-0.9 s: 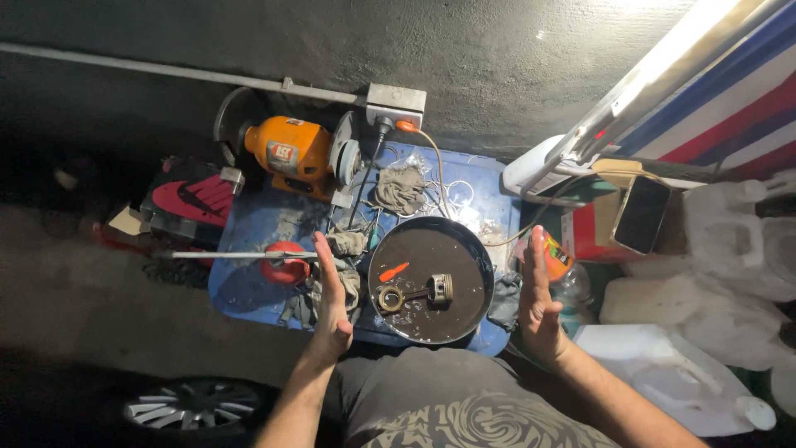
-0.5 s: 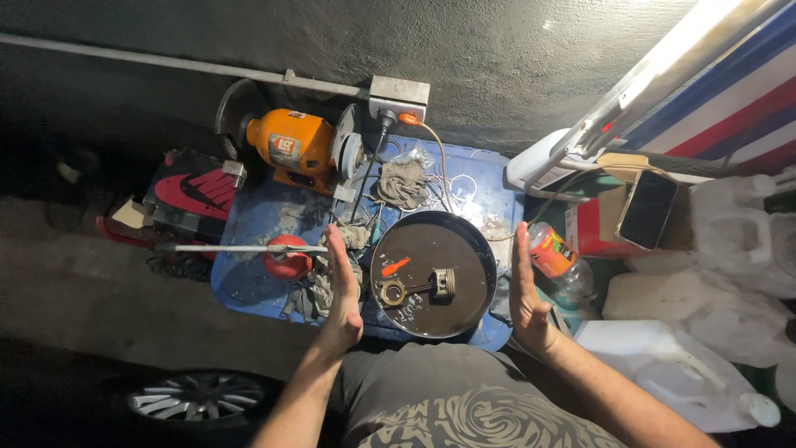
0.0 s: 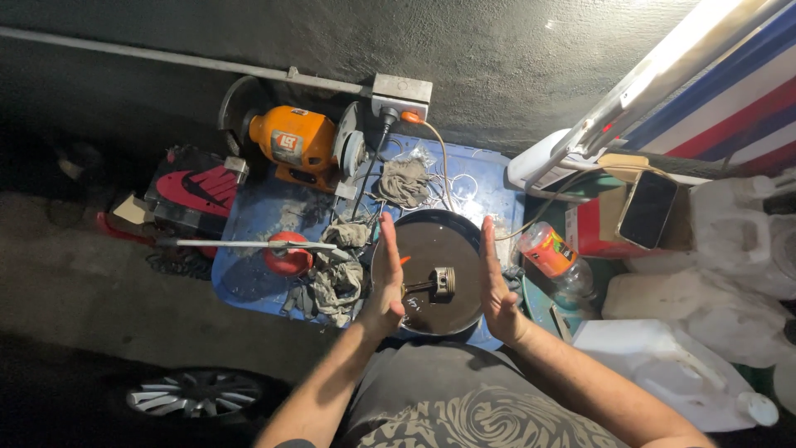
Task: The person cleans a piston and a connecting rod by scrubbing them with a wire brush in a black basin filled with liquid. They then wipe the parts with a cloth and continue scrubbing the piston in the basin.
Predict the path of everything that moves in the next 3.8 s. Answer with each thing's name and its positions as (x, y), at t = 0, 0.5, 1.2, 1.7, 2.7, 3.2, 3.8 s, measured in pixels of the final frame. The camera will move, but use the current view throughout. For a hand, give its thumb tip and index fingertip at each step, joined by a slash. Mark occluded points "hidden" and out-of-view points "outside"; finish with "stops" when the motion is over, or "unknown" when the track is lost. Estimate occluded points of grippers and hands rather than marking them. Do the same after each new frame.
left hand: (404, 316)/(385, 223) (427, 311)/(428, 219) (453, 302)/(447, 226) (450, 302)/(444, 230) (453, 303)/(441, 229) (405, 308)/(409, 236) (322, 354)/(315, 263)
right hand: (520, 303)/(488, 225) (489, 296)/(458, 222) (475, 303)/(448, 231) (466, 305)/(444, 235) (459, 305)/(442, 237) (486, 298)/(468, 236) (629, 259)/(640, 199)

